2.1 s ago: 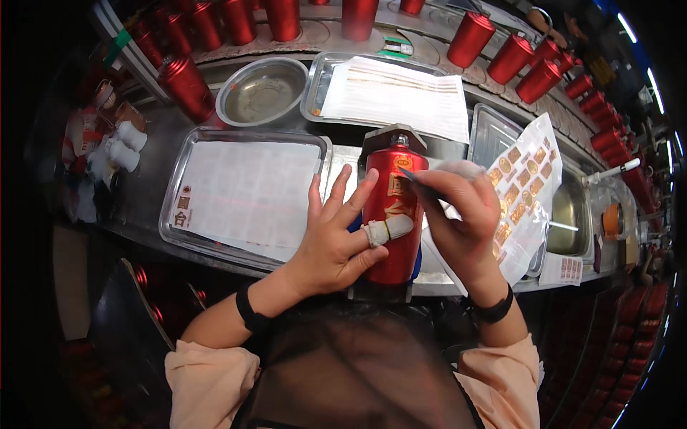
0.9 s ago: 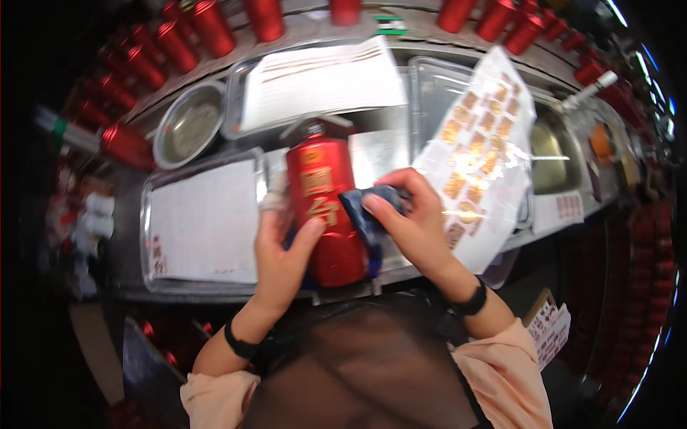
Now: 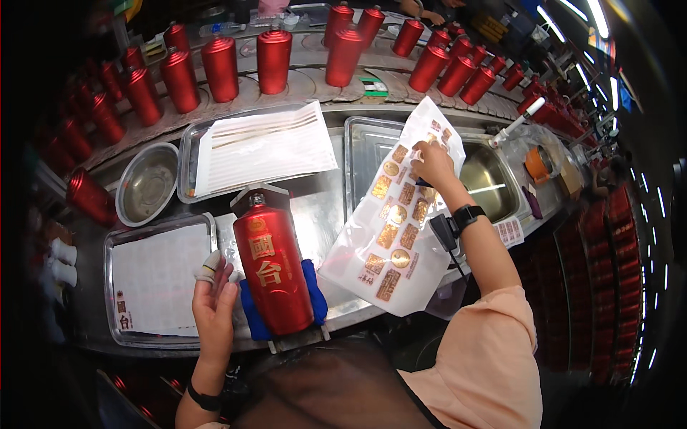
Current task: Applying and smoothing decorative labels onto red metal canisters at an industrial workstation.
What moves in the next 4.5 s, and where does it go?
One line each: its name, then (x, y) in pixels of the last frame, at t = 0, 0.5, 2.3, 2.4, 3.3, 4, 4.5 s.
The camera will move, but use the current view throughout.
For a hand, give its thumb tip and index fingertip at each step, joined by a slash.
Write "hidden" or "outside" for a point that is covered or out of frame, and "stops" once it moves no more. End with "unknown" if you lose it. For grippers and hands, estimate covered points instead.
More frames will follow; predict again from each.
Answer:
dark blue scraper card: (423, 180) (423, 162) (425, 286) (416, 295) (359, 315) (356, 312) hidden
gold label strip with round medallion: (392, 168) (393, 168) (319, 261) (309, 273) (284, 290) stops
left hand: (229, 285)/(215, 254) (226, 288)/(210, 262) (270, 287)/(260, 236) (258, 290)/(246, 241) (240, 290)/(231, 258) (234, 288)/(216, 257) (278, 314)/(232, 252)
right hand: (415, 161)/(415, 150) (405, 155)/(397, 143) (386, 229)/(392, 212) (379, 240)/(385, 223) (329, 276)/(334, 278) (331, 270)/(335, 262) (295, 307)/(309, 260)

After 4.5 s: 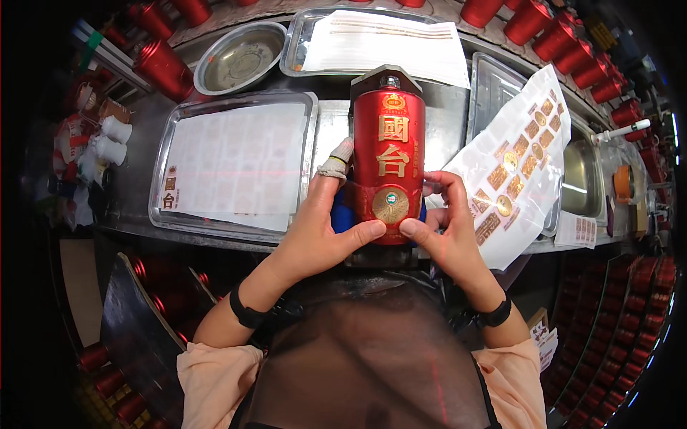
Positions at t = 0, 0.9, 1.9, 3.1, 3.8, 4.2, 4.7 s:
left hand: (383, 227)/(346, 144) (380, 203)/(350, 140) unknown
right hand: (402, 225)/(428, 178) (402, 201)/(426, 175) (417, 192)/(424, 173) (417, 191)/(426, 174) (407, 226)/(423, 175) (408, 227)/(423, 176) (409, 199)/(423, 176)

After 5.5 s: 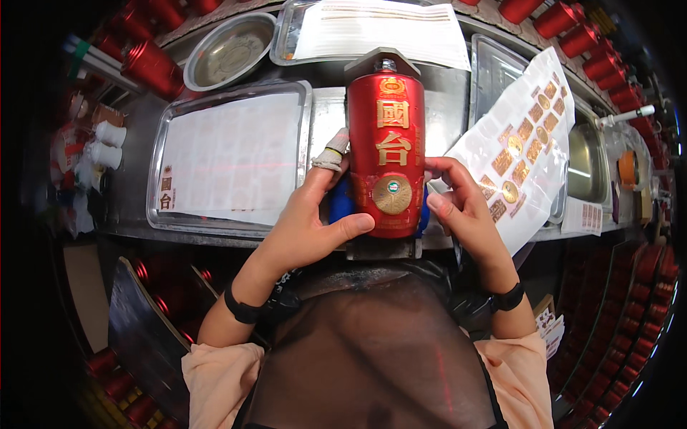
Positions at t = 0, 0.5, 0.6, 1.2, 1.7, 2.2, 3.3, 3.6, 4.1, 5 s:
dark blue scraper card: hidden hidden hidden hidden hidden (487, 184) (391, 251) (405, 252) (384, 241) (434, 232)
left hand: (378, 221)/(345, 135) (381, 220)/(341, 133) (381, 219)/(341, 133) (343, 202)/(331, 142) (376, 216)/(345, 141) (390, 225)/(352, 143) (366, 221)/(351, 144) (362, 222)/(352, 146) (355, 215)/(351, 144) (379, 213)/(342, 136)
right hand: (427, 200)/(426, 160) (408, 221)/(421, 166) (408, 222)/(422, 165) (429, 206)/(423, 162) (408, 220)/(427, 163) (487, 180)/(491, 157) (407, 261)/(386, 254) (417, 273)/(401, 263) (382, 273)/(366, 268) (436, 219)/(451, 207)

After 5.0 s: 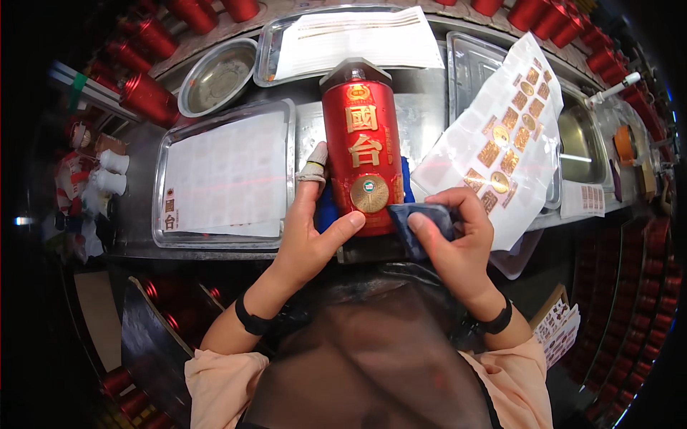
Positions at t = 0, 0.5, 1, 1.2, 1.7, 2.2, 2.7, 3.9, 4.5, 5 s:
dark blue scraper card: (421, 226) (428, 192) (433, 205) (432, 207) (398, 195) (375, 219) (376, 230) (447, 265) (421, 238) (426, 240)
left hand: (364, 212)/(325, 144) (361, 181)/(332, 136) (375, 216)/(379, 187) (375, 241)/(381, 214) (353, 222)/(353, 191) (328, 217)/(326, 174) (325, 213)/(319, 169) (387, 230)/(352, 146) (374, 187)/(327, 133) (345, 187)/(327, 139)
right hand: (422, 214)/(436, 200) (421, 176)/(433, 165) (429, 190)/(442, 179) (429, 192)/(441, 182) (411, 206)/(406, 186) (389, 249)/(366, 239) (368, 267)/(363, 267) (424, 233)/(423, 240) (395, 184)/(406, 179) (409, 186)/(412, 184)

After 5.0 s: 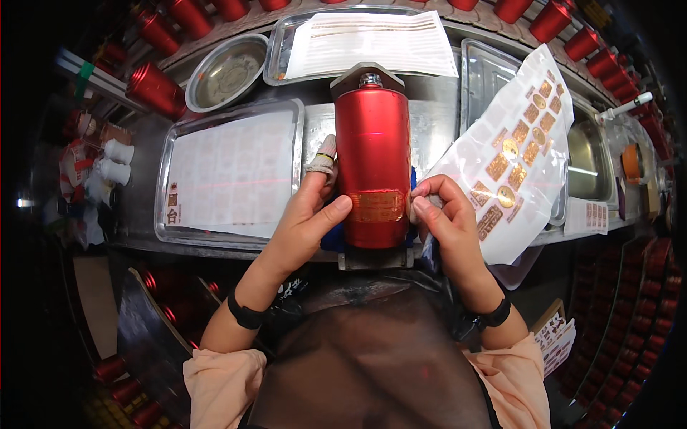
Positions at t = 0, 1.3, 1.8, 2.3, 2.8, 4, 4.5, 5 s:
dark blue scraper card: (428, 253) (410, 250) (406, 246) (407, 249) (413, 248) (419, 251) (416, 252) (420, 247)
left hand: (349, 196)/(333, 144) (363, 201)/(334, 147) (371, 205)/(335, 146) (373, 205)/(336, 145) (369, 201)/(336, 144) (361, 189)/(347, 150) (372, 205)/(343, 150) (367, 193)/(344, 142)
right hand: (414, 198)/(418, 195) (391, 197)/(415, 193) (389, 195)/(417, 191) (396, 191)/(420, 190) (398, 186)/(419, 189) (401, 200)/(422, 189) (392, 206)/(421, 188) (400, 191)/(423, 188)

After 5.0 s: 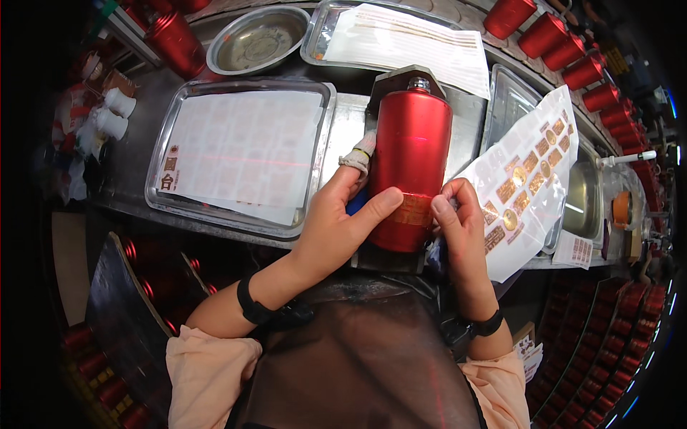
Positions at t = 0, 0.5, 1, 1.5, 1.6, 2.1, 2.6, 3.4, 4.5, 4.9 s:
dark blue scraper card: (435, 255) (430, 258) (432, 259) (442, 262) (442, 263) (431, 266) (439, 261) (433, 229) (428, 240) (441, 238)
left hand: (398, 195)/(376, 139) (401, 256)/(405, 209) (398, 256)/(400, 187) (382, 259)/(409, 225) (381, 260)/(409, 225) (379, 250)/(404, 201) (401, 240)/(403, 201) (380, 240)/(390, 174) (388, 237)/(387, 168) (399, 236)/(392, 160)
right hand: (427, 198)/(444, 199) (422, 199)/(439, 199) (422, 200)/(434, 200) (432, 208)/(430, 203) (432, 213)/(430, 205) (414, 221)/(428, 203) (429, 212)/(432, 204) (430, 236)/(437, 224) (420, 243)/(429, 236) (425, 239)/(430, 221)

